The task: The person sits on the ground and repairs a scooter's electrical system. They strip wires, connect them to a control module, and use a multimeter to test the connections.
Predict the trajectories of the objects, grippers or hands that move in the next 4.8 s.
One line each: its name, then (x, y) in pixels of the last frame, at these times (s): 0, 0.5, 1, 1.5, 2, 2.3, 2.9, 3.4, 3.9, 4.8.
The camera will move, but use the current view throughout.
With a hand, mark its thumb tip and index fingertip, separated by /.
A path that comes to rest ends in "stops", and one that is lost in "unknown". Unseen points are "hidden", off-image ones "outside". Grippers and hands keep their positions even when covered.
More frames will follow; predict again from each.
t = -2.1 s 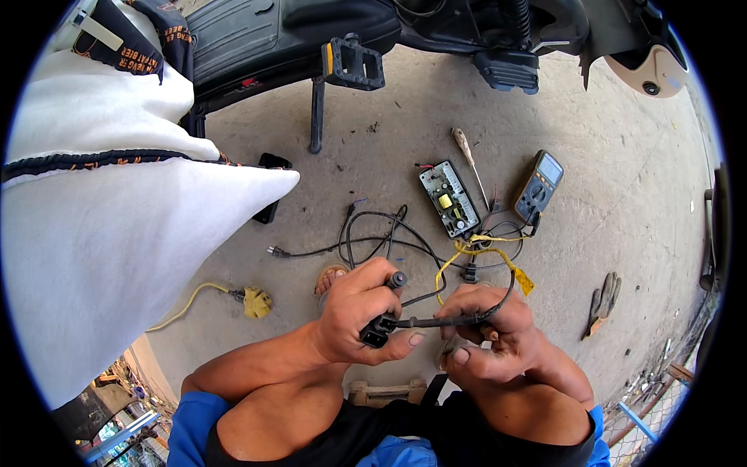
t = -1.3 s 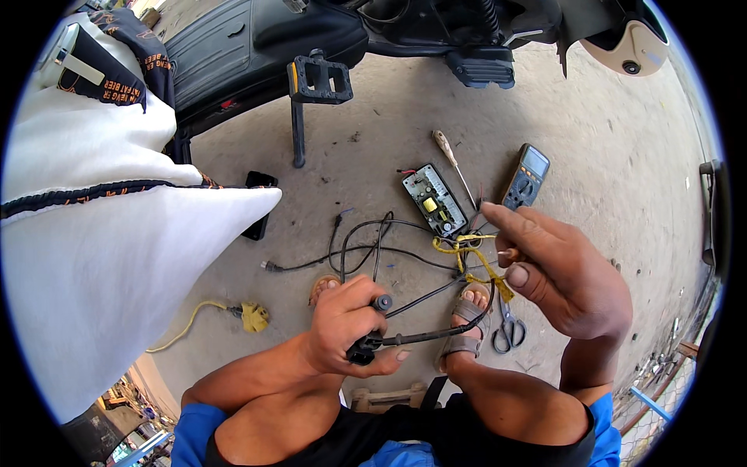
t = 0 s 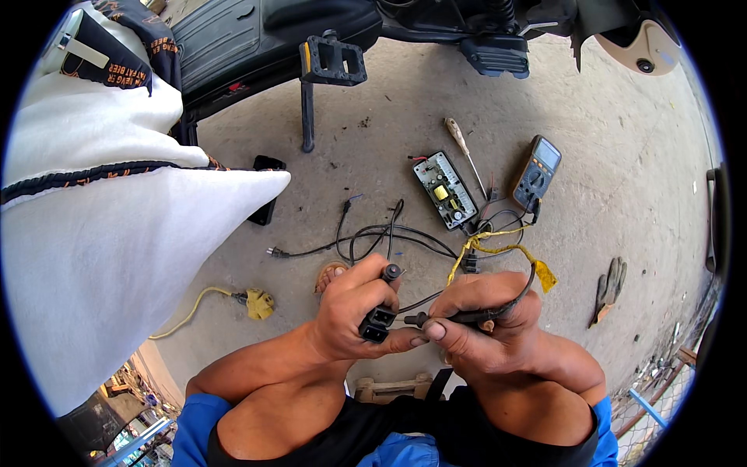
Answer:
black charging cables with connectors: (376, 323) (382, 329) (381, 329) (379, 333) (375, 333) (369, 332) (378, 342) (377, 344) (378, 342) (370, 340)
black multimeter probe with lead: (458, 318) (450, 331) (447, 332) (441, 336) (438, 334) (432, 332) (438, 351) (436, 352) (437, 349) (427, 349)
orange multimeter probe with yellow lead: (487, 326) (470, 341) (470, 342) (473, 349) (466, 348) (512, 381) (465, 292) (436, 295) (437, 294) (429, 295)
left hand: (423, 343)/(391, 310) (426, 344)/(395, 314) (422, 342)/(391, 315) (413, 340)/(390, 316) (408, 341)/(386, 314) (401, 338)/(380, 313) (410, 352)/(390, 325) (410, 353)/(388, 326) (409, 354)/(390, 324) (402, 351)/(384, 325)
right hand: (426, 332)/(437, 320) (421, 342)/(426, 326) (425, 341)/(420, 323) (434, 357)/(420, 326) (439, 357)/(422, 318) (513, 381)/(477, 375) (482, 309)/(467, 278) (456, 312)/(444, 293) (457, 309)/(455, 297) (452, 312)/(438, 292)

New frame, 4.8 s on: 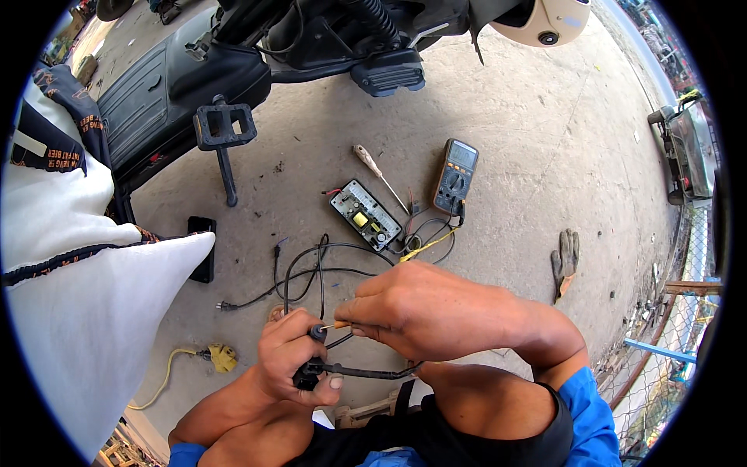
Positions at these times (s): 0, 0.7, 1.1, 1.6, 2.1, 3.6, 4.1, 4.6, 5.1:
black charging cables with connectors: (308, 374) (305, 364) (306, 363) (309, 358) (315, 358) (311, 359) (313, 354) (310, 342) (315, 339)
black multimeter probe with lead: (364, 372) (360, 353) (357, 352) (369, 356) (359, 372) (373, 368) (363, 372) (364, 352) (364, 360)
orange multimeter probe with yellow lead: (341, 325) (483, 367) (374, 358) (392, 363) (365, 382) (376, 375) (381, 386) (377, 367) (380, 375)
left hand: (340, 378)/(318, 358) (335, 365)/(312, 348) (338, 364)/(315, 347) (360, 389)/(315, 343) (359, 396)/(320, 342) (348, 373)/(311, 344) (350, 371)/(313, 339) (359, 356)/(316, 326) (344, 329)/(319, 317)
right hand: (367, 337)/(350, 320) (445, 398)/(469, 365) (369, 379)/(343, 341) (385, 377)/(362, 357) (364, 400)/(341, 371) (384, 387)/(347, 333) (382, 398)/(346, 375) (380, 374)/(354, 353) (378, 388)/(358, 365)

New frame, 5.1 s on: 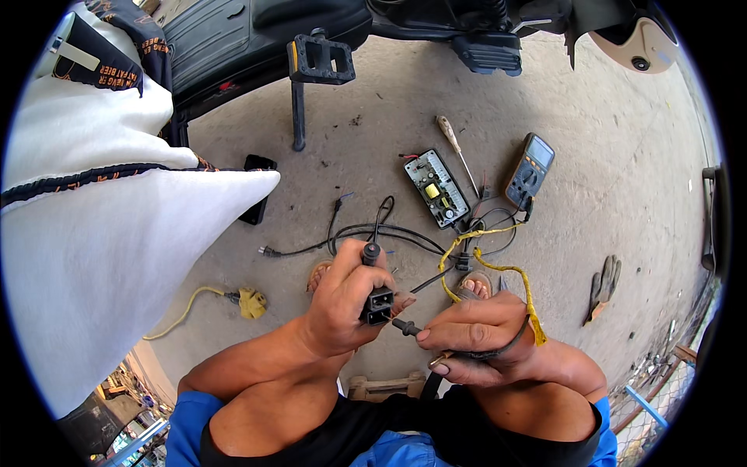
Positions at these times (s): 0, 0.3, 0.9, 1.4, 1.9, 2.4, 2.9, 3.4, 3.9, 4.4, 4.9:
black charging cables with connectors: (377, 305) (378, 307) (377, 300) (377, 297) (381, 295) (381, 295) (374, 292) (375, 304) (364, 309) (350, 315) (332, 314)
black multimeter probe with lead: (430, 337) (422, 340) (420, 332) (419, 329) (426, 320) (421, 323) (425, 316) (427, 325) (419, 339) (403, 346) (382, 345)
orange multimeter probe with yellow lead: (442, 356) (431, 362) (426, 351) (420, 349) (432, 333) (430, 336) (432, 330) (436, 340) (451, 348) (483, 207) (376, 193)
left hand: (408, 300)/(389, 282) (411, 309)/(390, 288) (413, 297)/(386, 285) (408, 294)/(388, 283) (408, 288)/(391, 285) (410, 294)/(392, 281) (385, 318)/(389, 290) (401, 328)/(390, 302) (389, 332)/(379, 304) (373, 340)/(363, 313) (353, 336)/(344, 311)
right hand: (434, 369)/(424, 341) (428, 368)/(410, 342) (426, 357)/(410, 333) (425, 351)/(409, 331) (428, 349)/(416, 319) (428, 349)/(415, 322) (433, 338)/(418, 317) (437, 348)/(421, 322) (453, 366)/(438, 351) (483, 202)/(473, 208) (372, 195)/(373, 189)

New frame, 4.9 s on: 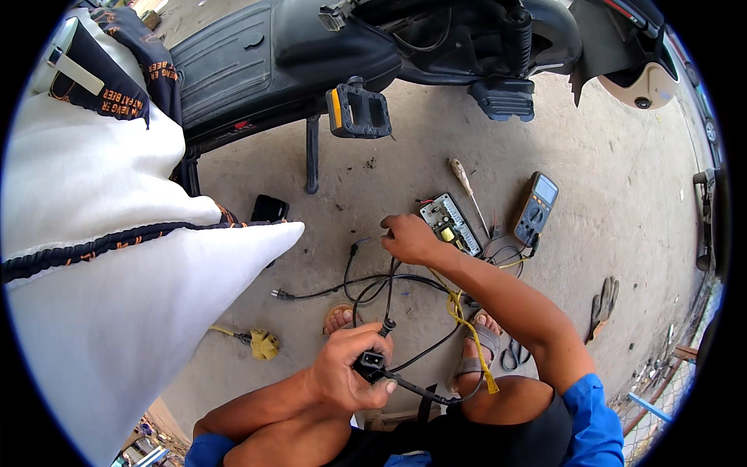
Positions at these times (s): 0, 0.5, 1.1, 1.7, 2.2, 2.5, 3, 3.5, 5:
black charging cables with connectors: (370, 365) (361, 364) (359, 362) (357, 361) (357, 361) (359, 361) (361, 360) (363, 360) (357, 358)
black multimeter probe with lead: (420, 390) (410, 388) (406, 388) (404, 385) (407, 387) (409, 387) (411, 384) (414, 383) (407, 384)
orange multimeter probe with yellow lead: (390, 236) (383, 237) (372, 234) (373, 232) (373, 231) (375, 232) (389, 215) (366, 222) (361, 216)
left hand: (391, 384)/(382, 362) (382, 381)/(375, 359) (380, 380)/(369, 359) (377, 378)/(366, 358) (381, 379)/(369, 358) (384, 379)/(371, 358) (383, 376)/(373, 355) (384, 375)/(375, 356) (379, 376)/(368, 355)
right hand: (387, 239)/(387, 232) (383, 240)/(381, 235) (372, 238)/(372, 236) (368, 236)/(369, 235) (370, 237)/(372, 234) (370, 237)/(372, 234) (378, 219)/(385, 223) (360, 228)/(364, 227) (358, 223)/(358, 219)

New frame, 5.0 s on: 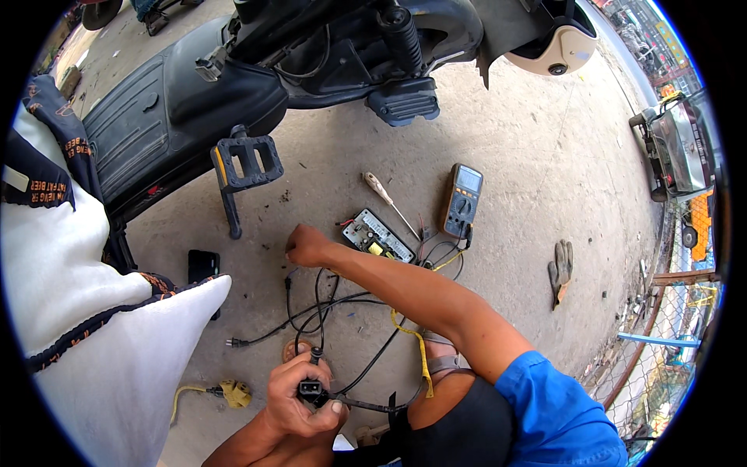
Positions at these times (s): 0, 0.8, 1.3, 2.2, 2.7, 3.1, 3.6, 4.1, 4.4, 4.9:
black charging cables with connectors: (312, 392) (319, 394) (337, 402) (343, 401) (346, 398) (340, 398) (327, 407) (309, 404) (303, 405) (315, 413)
black multimeter probe with lead: (368, 405) (379, 408) (400, 415) (416, 423) (419, 418) (428, 412) (515, 259) (539, 268) (539, 270) (480, 297)
orange multimeter probe with yellow lead: (291, 248) (374, 324) (429, 403) (467, 428) (472, 422) (507, 342) (521, 295) (534, 288) (534, 287) (488, 340)
left hand: (337, 404)/(321, 387) (344, 404)/(329, 390) (360, 411)/(342, 399) (371, 407)/(351, 396) (374, 405)/(355, 394) (388, 410)/(352, 393) (363, 400)/(340, 397) (344, 403)/(324, 395) (337, 406)/(318, 393) (347, 417)/(334, 396)
right hand: (289, 255)/(289, 251) (359, 319)/(358, 320) (407, 378)/(395, 375) (437, 422)/(425, 407) (439, 414)/(433, 402) (450, 402)/(446, 393) (530, 263)/(518, 270) (540, 266)/(535, 270) (541, 265)/(539, 269) (487, 306)/(474, 320)

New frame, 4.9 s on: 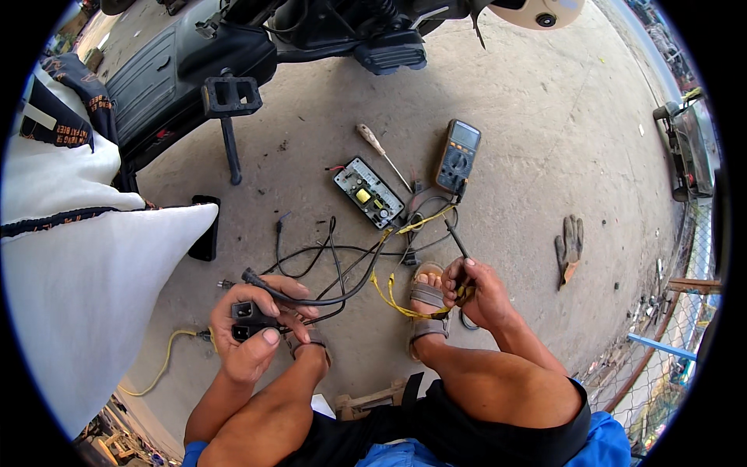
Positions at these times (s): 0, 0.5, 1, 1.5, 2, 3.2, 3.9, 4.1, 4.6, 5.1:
black charging cables with connectors: (247, 320) (231, 378) (266, 376) (168, 346) (105, 402) (201, 344) (255, 307) (250, 303) (224, 353) (223, 350)
black multimeter probe with lead: (459, 243) (514, 244) stops
orange multimeter probe with yellow lead: (462, 290) (502, 270) (485, 259) stops
left hand: (278, 330)/(273, 309) (260, 393)/(263, 386) (294, 392)/(304, 388) (194, 362)/(194, 346) unknown
right hand: (472, 259)/(457, 274) (508, 253)/(503, 258) (419, 308)/(404, 265) (444, 247)/(438, 247) (401, 306)/(412, 294) (434, 238)/(445, 248) (447, 224)/(448, 242) (447, 228)/(450, 244) (429, 280)/(443, 280) (435, 287)/(446, 284)

